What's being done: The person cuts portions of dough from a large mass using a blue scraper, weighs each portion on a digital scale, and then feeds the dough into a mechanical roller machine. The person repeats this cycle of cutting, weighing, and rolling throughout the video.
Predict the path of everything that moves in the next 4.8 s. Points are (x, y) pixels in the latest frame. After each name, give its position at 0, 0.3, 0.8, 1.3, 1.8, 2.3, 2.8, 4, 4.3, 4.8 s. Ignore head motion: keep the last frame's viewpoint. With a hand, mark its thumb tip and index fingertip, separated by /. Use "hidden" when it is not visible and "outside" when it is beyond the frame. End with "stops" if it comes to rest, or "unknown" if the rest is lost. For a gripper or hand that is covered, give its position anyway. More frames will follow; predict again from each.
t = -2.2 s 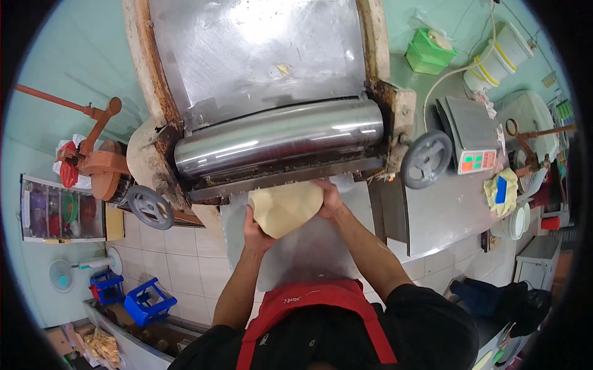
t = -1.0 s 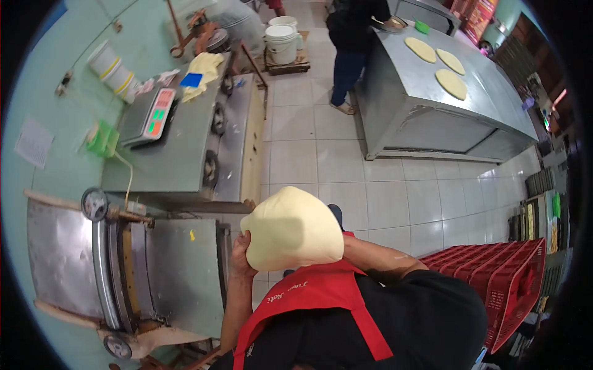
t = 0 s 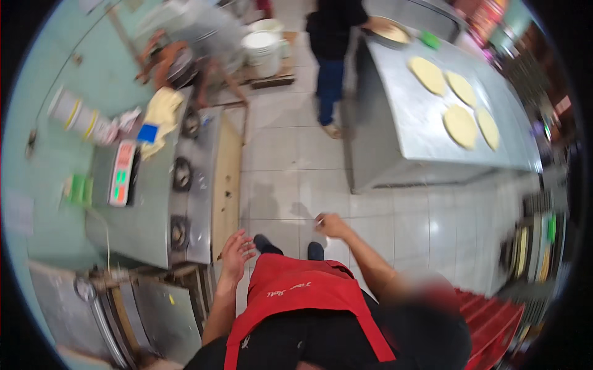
blue dough scraper: (147, 133) (147, 133) (147, 130) (141, 107) (147, 147) (154, 119) (151, 169) (170, 108) (160, 113) (108, 155)
dough portion: hidden hidden hidden hidden (161, 134) (154, 146) (154, 180) (104, 176) stops
left hand: (238, 237)/(244, 231) (195, 223)/(200, 217) (142, 209)/(146, 206) (154, 133)/(147, 133) (163, 139)/(156, 147) (169, 135)/(160, 136) (157, 174)/(148, 184) (176, 129)/(169, 127) (173, 132)/(168, 131) (111, 183)/(105, 186)
right hand: (314, 229)/(317, 222) (246, 218)/(247, 210) (158, 140)/(164, 125) (150, 113)/(150, 107) (157, 147)/(154, 148) (160, 120)/(160, 114) (158, 172)/(161, 167) (172, 107)/(175, 105) (163, 114)/(165, 109) (115, 156)/(116, 153)

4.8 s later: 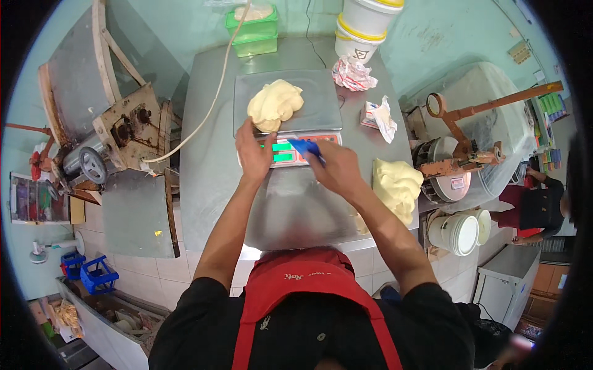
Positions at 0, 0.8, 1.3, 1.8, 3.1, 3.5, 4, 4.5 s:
blue dough scraper: (305, 148) (282, 155) (389, 215) (367, 209) (377, 206) stops
dough portion: (274, 105) (274, 105) (274, 105) (274, 105) (293, 249) (315, 307) (269, 337) (176, 301)
left hand: (265, 132)/(256, 120) (275, 200)/(269, 190) (355, 221)/(364, 200) (272, 197)/(268, 180) (290, 228)/(311, 237) (303, 292)/(313, 276) (270, 341)/(284, 337) (152, 307)/(163, 299)
right hand: (308, 153)/(315, 150) (289, 160)/(293, 159) (390, 212)/(396, 209) (363, 185)/(385, 163) (316, 247)/(333, 231) (327, 322)/(322, 308) (273, 352)/(287, 342) (158, 321)/(176, 316)

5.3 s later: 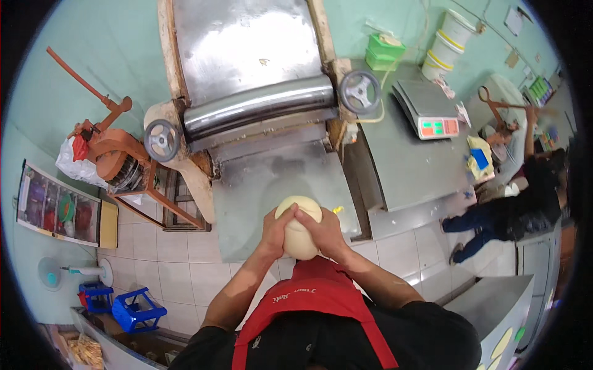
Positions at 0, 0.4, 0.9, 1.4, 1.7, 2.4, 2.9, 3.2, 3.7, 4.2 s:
dough portion: (299, 227) (302, 50) (257, 94) (264, 165) (272, 175) (331, 291) (439, 320) hidden hidden hidden
left hand: (294, 203)/(300, 204) (267, 164)/(269, 160) (246, 134)/(256, 128) (239, 158)/(255, 152) (243, 188)/(258, 192) (364, 293)/(388, 265) (413, 290)/(416, 285) (425, 294)/(427, 288) (422, 273)/(422, 272) (429, 182)/(428, 180)
right hand: (299, 210)/(301, 208) (277, 45)/(311, 25) (264, 154)/(256, 145) (304, 137)/(291, 139) (288, 155)/(275, 158) (361, 298)/(359, 280) (468, 354)/(470, 352) unknown

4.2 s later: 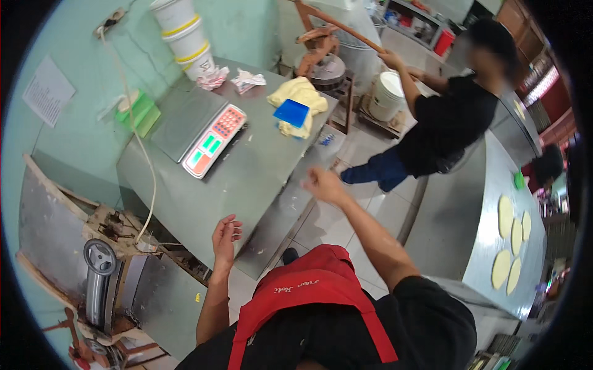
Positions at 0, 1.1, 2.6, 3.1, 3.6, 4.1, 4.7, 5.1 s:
blue dough scraper: (291, 113) (303, 90) (245, 180) (276, 138) (273, 141) (267, 155) (265, 151) (280, 137)
large dough mass: (299, 101) (298, 111) (277, 117) stops
dough portion: hidden hidden (213, 189) (182, 123) stops
left hand: (230, 224)/(234, 216) (299, 102)/(291, 98) (221, 185)/(197, 188) (205, 129)/(176, 118) (273, 165)/(265, 159) (271, 173)/(268, 170) (208, 144)/(197, 142) (225, 144)/(207, 139)
right hand: (302, 185)/(310, 174) (304, 95)/(305, 94) (242, 176)/(241, 178) (275, 137)/(278, 136) (274, 143)/(277, 137) (276, 160)/(281, 155) (263, 150)/(266, 146) (280, 136)/(282, 131)

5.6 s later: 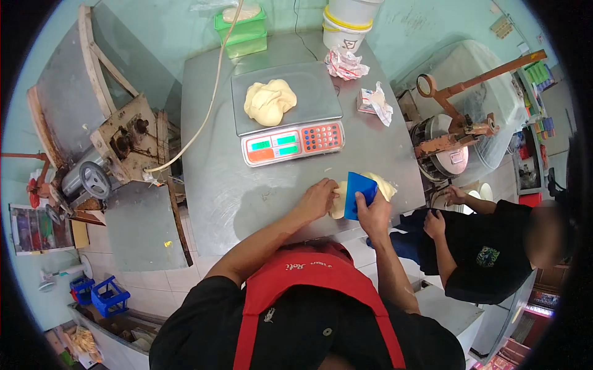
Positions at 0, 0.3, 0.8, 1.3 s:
blue dough scraper: (359, 195) (342, 198) (327, 186) (310, 197)
left hand: (336, 196)/(335, 188) (323, 204)/(322, 198) (313, 194)/(311, 188) (262, 108)/(251, 87)
right hand: (359, 194)/(367, 190) (341, 196)/(352, 197) (326, 186)/(339, 186) (310, 195)/(325, 191)

